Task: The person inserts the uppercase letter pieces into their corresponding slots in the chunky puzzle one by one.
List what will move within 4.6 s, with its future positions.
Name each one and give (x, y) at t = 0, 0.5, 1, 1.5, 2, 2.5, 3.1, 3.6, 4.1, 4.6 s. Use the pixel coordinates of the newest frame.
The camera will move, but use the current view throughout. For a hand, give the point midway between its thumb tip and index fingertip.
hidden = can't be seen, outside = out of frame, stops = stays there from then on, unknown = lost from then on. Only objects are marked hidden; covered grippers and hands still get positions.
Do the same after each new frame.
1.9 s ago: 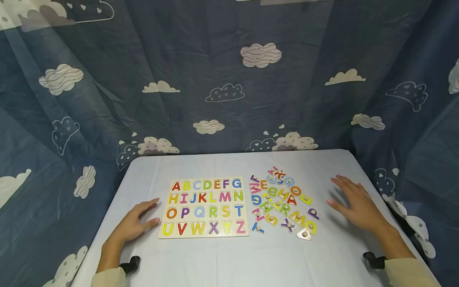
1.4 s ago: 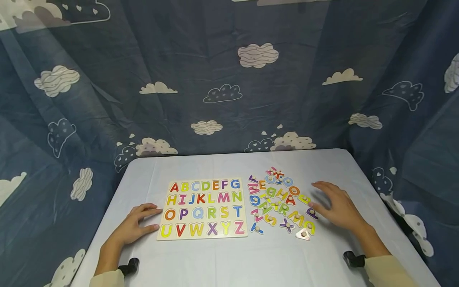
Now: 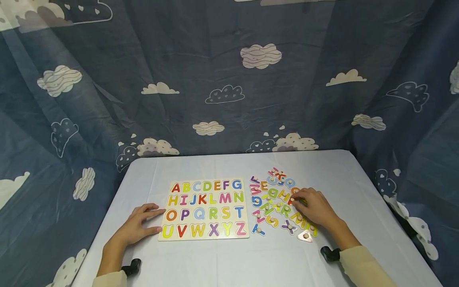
red letter A piece: (291, 201) (290, 198) (273, 191) (240, 186) (213, 185) (193, 186) (181, 187) (176, 189) stops
right hand: (298, 199) (298, 197) (279, 189) (246, 183) (220, 182) (199, 185) (188, 186) (183, 187) stops

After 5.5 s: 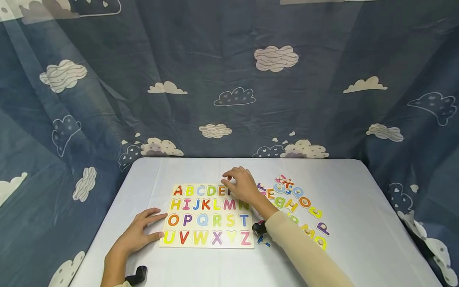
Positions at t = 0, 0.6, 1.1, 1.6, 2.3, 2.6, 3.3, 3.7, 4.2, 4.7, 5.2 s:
yellow letter B piece: (316, 212) (316, 212) (316, 212) (316, 212) (316, 213) (314, 213) (302, 199) (274, 185) (251, 179) (228, 180) (210, 184)
right hand: (229, 179) (276, 184) (314, 192) (327, 203) (321, 212) (321, 212) (308, 198) (282, 184) (258, 179) (235, 180) (215, 182)

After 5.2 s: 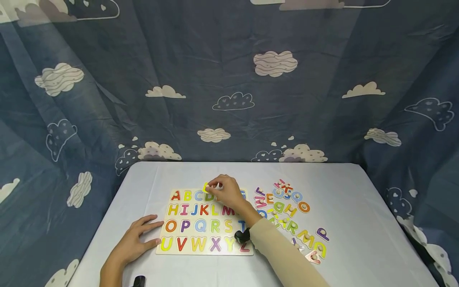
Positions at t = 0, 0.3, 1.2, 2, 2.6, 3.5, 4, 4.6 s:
yellow letter B piece: (208, 188) (199, 189) (187, 195) stops
right hand: (214, 187) (206, 188) (195, 193) (196, 192) (231, 184) (282, 185) (285, 190) (286, 191)

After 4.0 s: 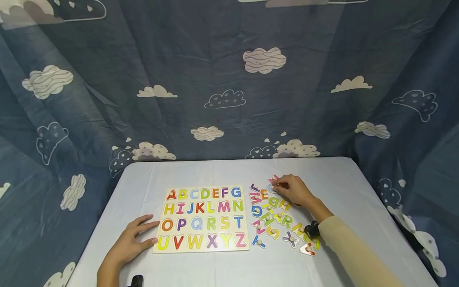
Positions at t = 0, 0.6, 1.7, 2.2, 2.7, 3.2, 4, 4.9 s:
light blue letter C piece: (272, 188) (271, 188) (246, 177) (220, 183) (198, 191) (193, 194) stops
right hand: (279, 186) (280, 186) (251, 177) (226, 182) (205, 189) (200, 191) (201, 191) (245, 188)

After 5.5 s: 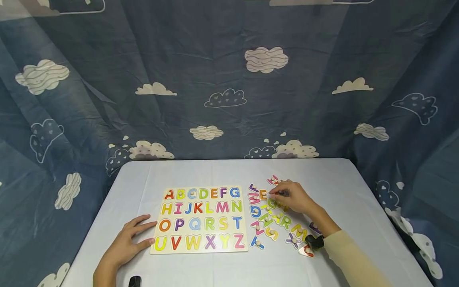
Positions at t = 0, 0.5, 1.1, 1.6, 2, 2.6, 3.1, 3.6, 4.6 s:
green letter D piece: (272, 203) (272, 204) (272, 204) (267, 198) (254, 193) (221, 190) (204, 192) stops
right hand: (276, 195) (277, 201) (278, 201) (274, 197) (260, 192) (228, 189) (211, 189) (209, 191) (221, 186)

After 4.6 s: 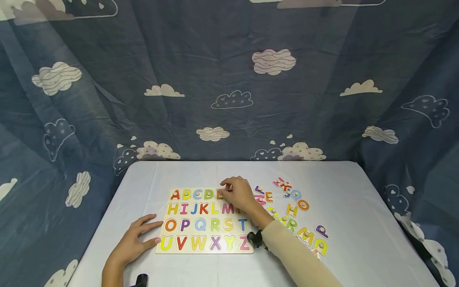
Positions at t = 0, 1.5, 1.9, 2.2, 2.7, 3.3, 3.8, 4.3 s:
orange letter E piece: (269, 197) (269, 197) (270, 196) (270, 193) (259, 184) (238, 183) (222, 190) (219, 194)
right hand: (226, 187) (276, 196) (277, 195) (277, 192) (265, 183) (244, 181) (229, 187) (225, 192)

